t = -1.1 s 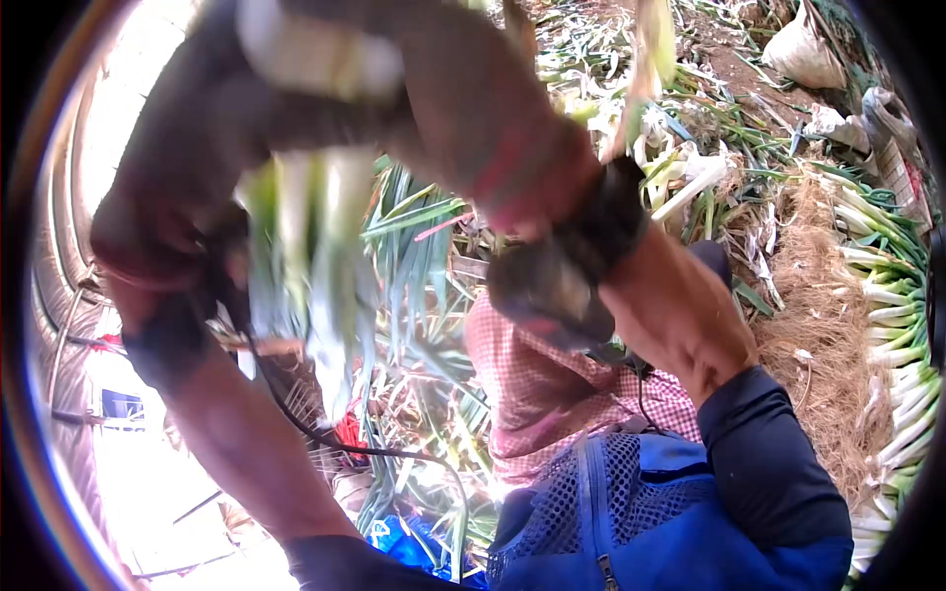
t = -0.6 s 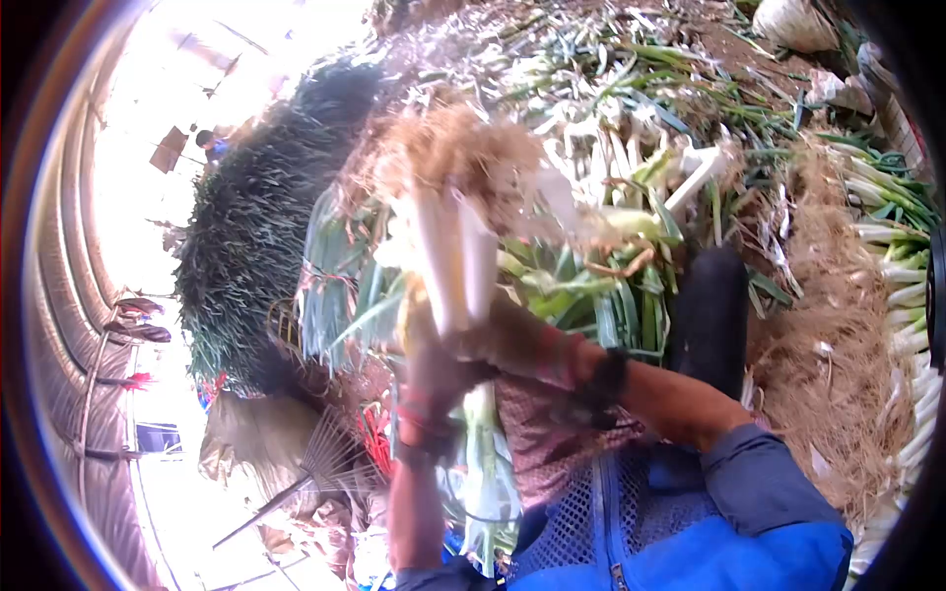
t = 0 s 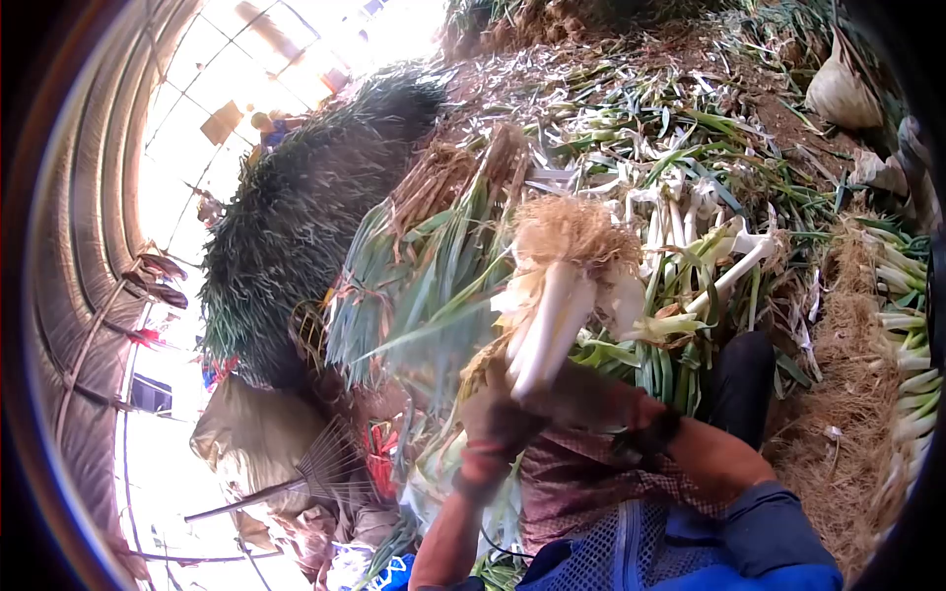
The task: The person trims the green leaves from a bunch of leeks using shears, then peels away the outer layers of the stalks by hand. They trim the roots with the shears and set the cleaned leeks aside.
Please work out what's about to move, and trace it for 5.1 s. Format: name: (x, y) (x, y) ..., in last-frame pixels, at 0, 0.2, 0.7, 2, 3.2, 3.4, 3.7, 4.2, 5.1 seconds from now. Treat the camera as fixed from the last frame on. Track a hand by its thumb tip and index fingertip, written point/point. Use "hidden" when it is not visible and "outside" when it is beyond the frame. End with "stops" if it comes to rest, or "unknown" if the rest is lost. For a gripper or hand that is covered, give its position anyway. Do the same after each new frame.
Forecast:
bunch of leeks: (535, 352) (527, 370) (548, 402) (529, 402) (481, 378) (473, 376) (479, 376) (497, 376) (510, 370)
long green outer leek leaf: hidden hidden (528, 380) (703, 218) (686, 261) (654, 281) hidden hidden hidden
left hand: (553, 395)/(506, 357) (555, 396)/(519, 361) (570, 404)/(547, 361) (530, 398)/(516, 380) (503, 409)/(479, 376) (497, 404)/(483, 375) (504, 404)/(491, 377) (518, 409)/(499, 372) (523, 402)/(502, 362)
right hand: (520, 400)/(518, 380) (562, 412)/(550, 377) (607, 300)/(601, 290) (811, 122)/(803, 106) (678, 165)/(686, 152) (628, 229)/(617, 207) (522, 295)/(532, 281) (637, 196)/(639, 194) (640, 170)/(650, 179)

